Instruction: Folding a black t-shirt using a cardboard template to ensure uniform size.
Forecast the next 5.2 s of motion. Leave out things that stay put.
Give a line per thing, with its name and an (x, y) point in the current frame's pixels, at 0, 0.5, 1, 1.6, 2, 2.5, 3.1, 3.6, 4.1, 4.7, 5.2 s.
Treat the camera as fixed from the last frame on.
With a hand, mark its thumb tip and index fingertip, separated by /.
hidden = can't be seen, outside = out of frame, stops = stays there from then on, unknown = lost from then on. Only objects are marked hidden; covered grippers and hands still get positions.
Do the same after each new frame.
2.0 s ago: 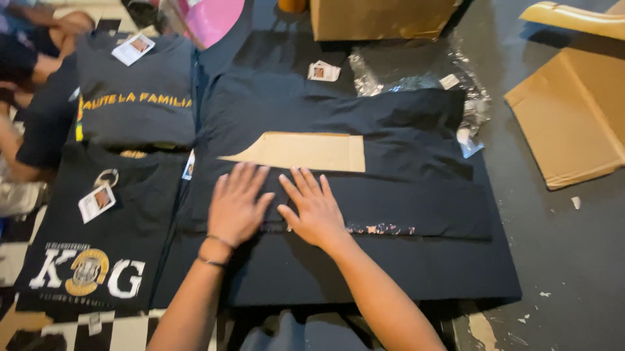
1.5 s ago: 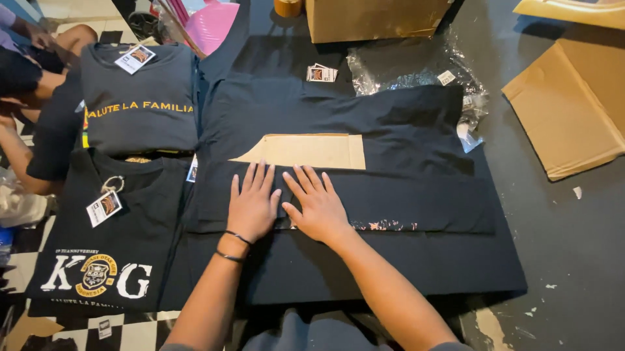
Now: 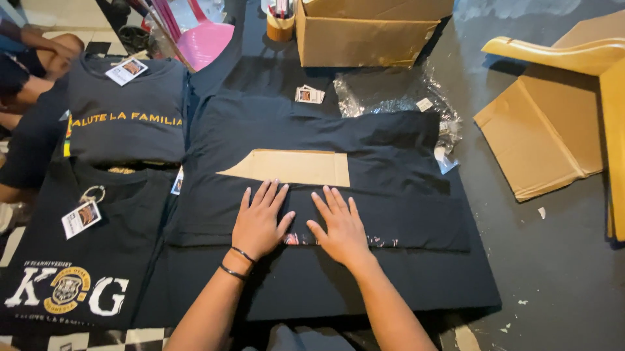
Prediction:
left hand: (293, 215)/(286, 187) (239, 215)/(233, 189) (316, 215)/(316, 191) (316, 217)/(312, 193) (315, 215)/(312, 192) (353, 219)/(352, 195) (356, 217)/(351, 193) (368, 220)/(364, 190) (310, 233)/(301, 202) (327, 215)/(320, 187) (281, 199)/(270, 175)
right hand: (310, 223)/(313, 194) (398, 221)/(411, 198) (326, 216)/(331, 190) (369, 217)/(379, 193) (404, 205)/(416, 189) (360, 228)/(366, 202) (395, 217)/(406, 194) (391, 219)/(401, 195) (426, 228)/(439, 208) (342, 219)/(347, 192) (325, 212)/(327, 186)

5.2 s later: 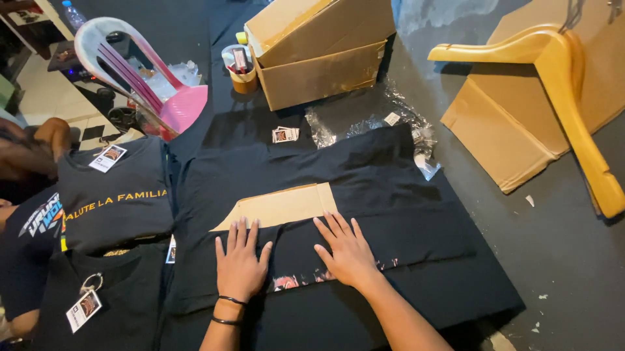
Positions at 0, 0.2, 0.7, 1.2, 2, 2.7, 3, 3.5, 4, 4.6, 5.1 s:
left hand: (272, 243)/(257, 221) (273, 240)/(258, 220) (250, 249)/(238, 226) (251, 245)/(238, 223) (264, 248)/(254, 224) (276, 246)/(266, 223) (276, 247)/(266, 224) (274, 250)/(265, 227) (278, 250)/(269, 226) (283, 254)/(270, 227) (277, 249)/(264, 227)
right hand: (316, 246)/(314, 219) (310, 244)/(312, 220) (295, 251)/(296, 222) (279, 260)/(276, 230) (327, 243)/(329, 216) (349, 237)/(351, 210) (359, 237)/(363, 210) (384, 233)/(391, 206) (395, 226)/(405, 202) (360, 265)/(358, 235) (384, 248)/(390, 218)

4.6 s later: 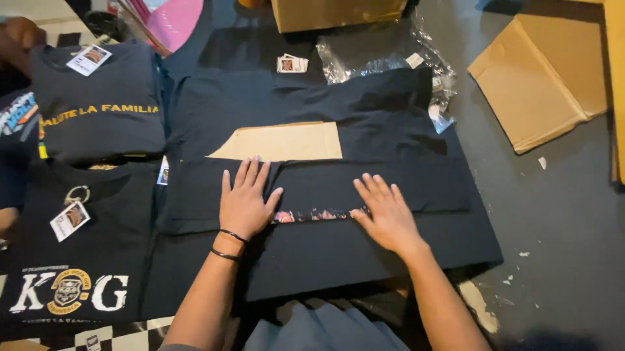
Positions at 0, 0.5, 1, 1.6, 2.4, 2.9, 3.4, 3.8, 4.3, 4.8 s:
black t-shirt with pink print: (312, 151) (312, 151) (312, 151) (312, 151) (315, 152) (311, 160) (304, 163) (308, 175) (312, 176) (305, 185)
left hand: (281, 192)/(269, 164) (275, 187)/(263, 164) (214, 200)/(196, 176) (279, 168)/(266, 143) (278, 116)/(275, 94) (258, 96)/(260, 94) (180, 108)/(188, 100) (187, 210)/(200, 196) (206, 232)/(213, 219) (336, 134)/(334, 121)
right hand: (357, 212)/(359, 183) (383, 198)/(394, 169) (404, 192)/(417, 170) (350, 173)/(350, 148) (284, 104)/(284, 99) (314, 112)/(318, 108) (375, 120)/(373, 110) (438, 167)/(425, 156) (460, 166)/(449, 151) (424, 127)/(435, 128)

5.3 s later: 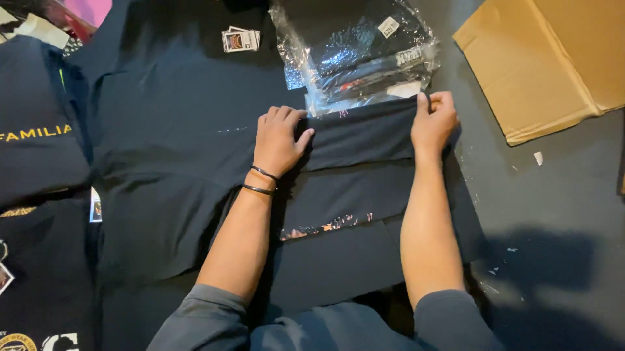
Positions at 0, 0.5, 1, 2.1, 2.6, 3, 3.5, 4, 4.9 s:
left hand: (311, 132)/(305, 116) (307, 125)/(300, 121) (310, 123)/(305, 120) (338, 152)/(331, 139) (339, 157)/(336, 152) (337, 140)/(335, 132) (332, 139)/(325, 113) (307, 123)/(301, 117) (309, 205)/(303, 170)
right hand: (421, 97)/(428, 101) (423, 102)/(428, 100) (368, 116)/(367, 99) (414, 128)/(424, 136) (418, 138)/(427, 138) (430, 127)/(440, 116) (390, 117)/(405, 97) (406, 112)/(421, 107) (356, 158)/(368, 128)

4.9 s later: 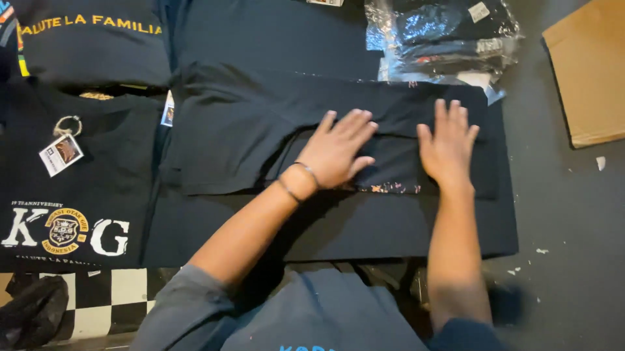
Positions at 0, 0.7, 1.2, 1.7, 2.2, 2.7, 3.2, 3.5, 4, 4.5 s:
left hand: (370, 160)/(372, 126) (215, 77)/(195, 48) (188, 65)/(183, 57) (200, 74)/(198, 55) (206, 78)/(196, 46) (241, 94)/(230, 65) (254, 100)/(242, 70) (247, 95)/(228, 65) (310, 110)/(294, 75) (363, 119)/(364, 84)
right hand: (422, 128)/(441, 102) (282, 92)/(282, 57) (227, 73)/(217, 52) (208, 85)/(202, 53) (238, 93)/(246, 61) (288, 102)/(297, 71) (299, 105)/(307, 75) (362, 116)/(372, 88) (377, 112)/(387, 86) (393, 110)/(410, 91)

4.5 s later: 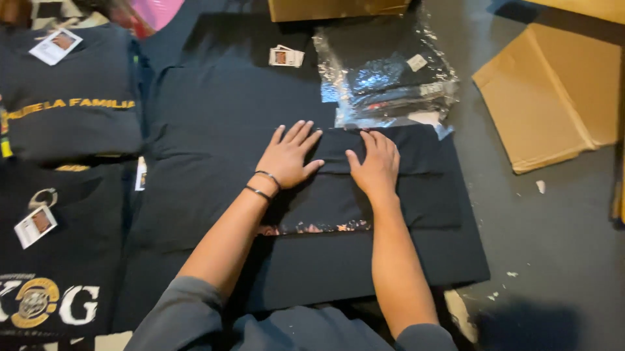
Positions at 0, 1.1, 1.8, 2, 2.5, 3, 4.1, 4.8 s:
left hand: (321, 165)/(319, 134) (322, 167)/(318, 136) (380, 172)/(376, 141) (380, 173)/(376, 141) (379, 173)/(376, 142) (367, 179)/(372, 150) (196, 227)/(196, 220) (151, 212)/(151, 204)
right hand: (348, 153)/(362, 135) (414, 149)/(438, 128) (414, 149)/(434, 132) (385, 153)/(395, 128) (384, 152)/(389, 131) (396, 148)/(415, 129) (220, 230)/(216, 215) (212, 214)/(198, 195)

